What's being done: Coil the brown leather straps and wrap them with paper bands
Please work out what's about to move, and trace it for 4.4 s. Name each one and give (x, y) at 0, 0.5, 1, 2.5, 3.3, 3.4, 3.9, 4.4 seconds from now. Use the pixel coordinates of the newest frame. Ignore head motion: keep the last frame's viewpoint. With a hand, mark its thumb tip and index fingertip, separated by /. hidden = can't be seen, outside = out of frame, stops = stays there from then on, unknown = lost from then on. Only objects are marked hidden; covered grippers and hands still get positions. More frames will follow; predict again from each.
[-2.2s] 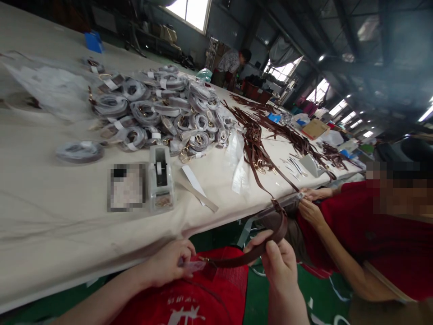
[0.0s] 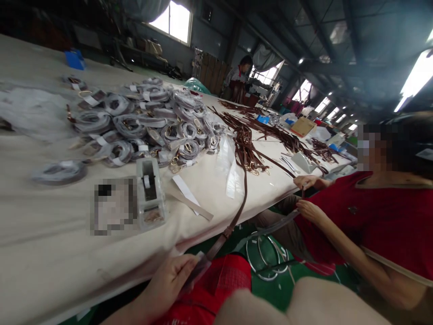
brown leather strap with gold clasps: (229, 231) (230, 224) (248, 227) (234, 232) (237, 230) (237, 230) (232, 229) (241, 232)
clear plastic sleeve: (198, 270) (193, 272) (193, 274) (199, 284) (199, 275) (200, 274) (196, 272) (200, 270)
left hand: (200, 259)/(193, 281) (195, 259)/(182, 282) (199, 257)/(187, 286) (204, 267)/(200, 300) (203, 263)/(201, 290) (204, 263)/(201, 290) (206, 274)/(198, 289) (207, 274)/(199, 289)

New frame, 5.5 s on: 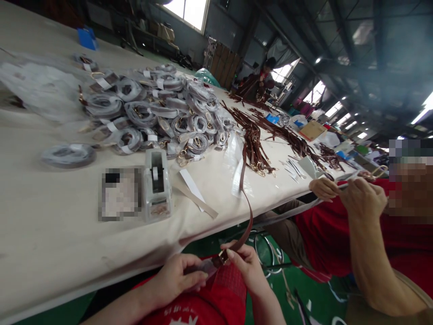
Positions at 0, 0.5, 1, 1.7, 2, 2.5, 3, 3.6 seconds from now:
brown leather strap with gold clasps: (246, 233) (244, 229) (236, 226) (240, 228) (238, 227) (236, 222) (230, 222) (232, 222)
left hand: (209, 275)/(202, 282) (209, 273)/(201, 280) (207, 273)/(194, 287) (200, 266)/(203, 274) (198, 261)/(205, 267) (201, 267)/(210, 263) (199, 262)/(203, 270) (198, 267)/(203, 274)
right hand: (228, 252)/(223, 250) (224, 251)/(222, 260) (214, 254)/(210, 253) (222, 255)/(218, 252) (218, 255)/(214, 252) (214, 253)/(211, 250) (211, 252)/(206, 261) (211, 251)/(205, 262)

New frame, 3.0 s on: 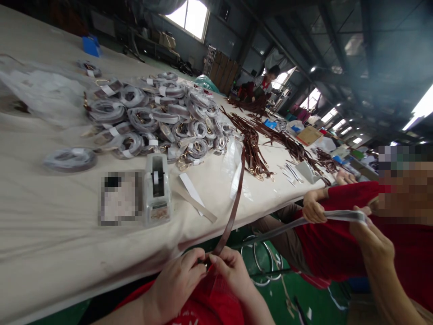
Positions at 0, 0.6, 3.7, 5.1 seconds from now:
brown leather strap with gold clasps: (229, 226) (231, 226) (244, 231) (227, 262)
clear plastic sleeve: (202, 265) hidden hidden (218, 263)
right hand: (211, 257)/(206, 265) (210, 256)/(205, 266) (257, 212)/(254, 210) (234, 261)/(227, 245)

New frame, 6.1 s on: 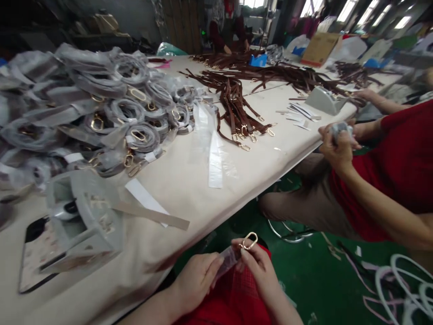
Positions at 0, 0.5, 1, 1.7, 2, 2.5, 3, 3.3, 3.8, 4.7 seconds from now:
brown leather strap with gold clasps: (233, 255) (235, 270) outside outside outside (118, 304) (143, 298) (124, 300) (174, 285) (146, 310)
clear plastic sleeve: (227, 261) (228, 264) outside outside (108, 321) (114, 320) (148, 296) (126, 316) (176, 286) (147, 308)
left hand: (222, 256)/(218, 284) (225, 256)/(227, 285) (157, 305)/outside outside outside (126, 274)/(148, 273) (137, 309)/(135, 317) (64, 318)/(99, 315) unknown
right hand: (237, 253)/(232, 250) (239, 276)/(230, 269) (174, 324)/(163, 288) outside (115, 306)/(132, 302) unknown

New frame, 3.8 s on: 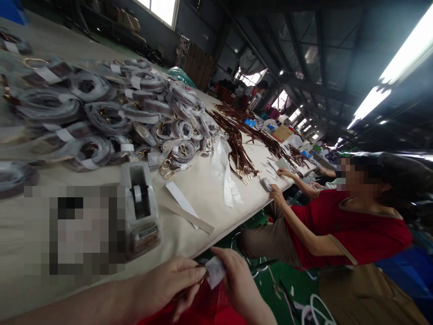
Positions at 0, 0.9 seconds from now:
brown leather strap with gold clasps: (213, 272) (200, 286)
clear plastic sleeve: (215, 272) (201, 284)
right hand: (225, 273)/(213, 251) (212, 279)/(200, 252)

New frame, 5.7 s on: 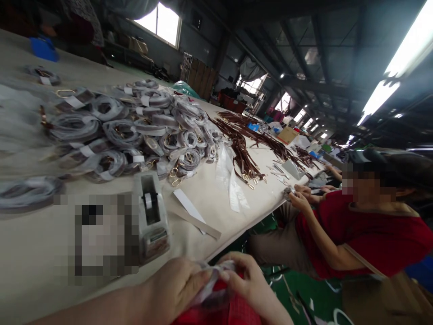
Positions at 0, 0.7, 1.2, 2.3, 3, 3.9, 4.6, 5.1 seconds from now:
brown leather strap with gold clasps: (214, 280) (195, 255) (208, 276) (197, 286) outside outside (205, 295) outside
clear plastic sleeve: (214, 280) (195, 253) (211, 281) (197, 284) outside outside (204, 292) outside
left hand: (212, 272)/(198, 306) (191, 227)/(210, 243) (207, 307)/(199, 277) (201, 243)/(211, 306) outside/(220, 284) outside/(186, 315) (201, 295)/(200, 286) outside
right hand: (222, 280)/(221, 269) (193, 307)/(182, 307) outside/(225, 307) unknown

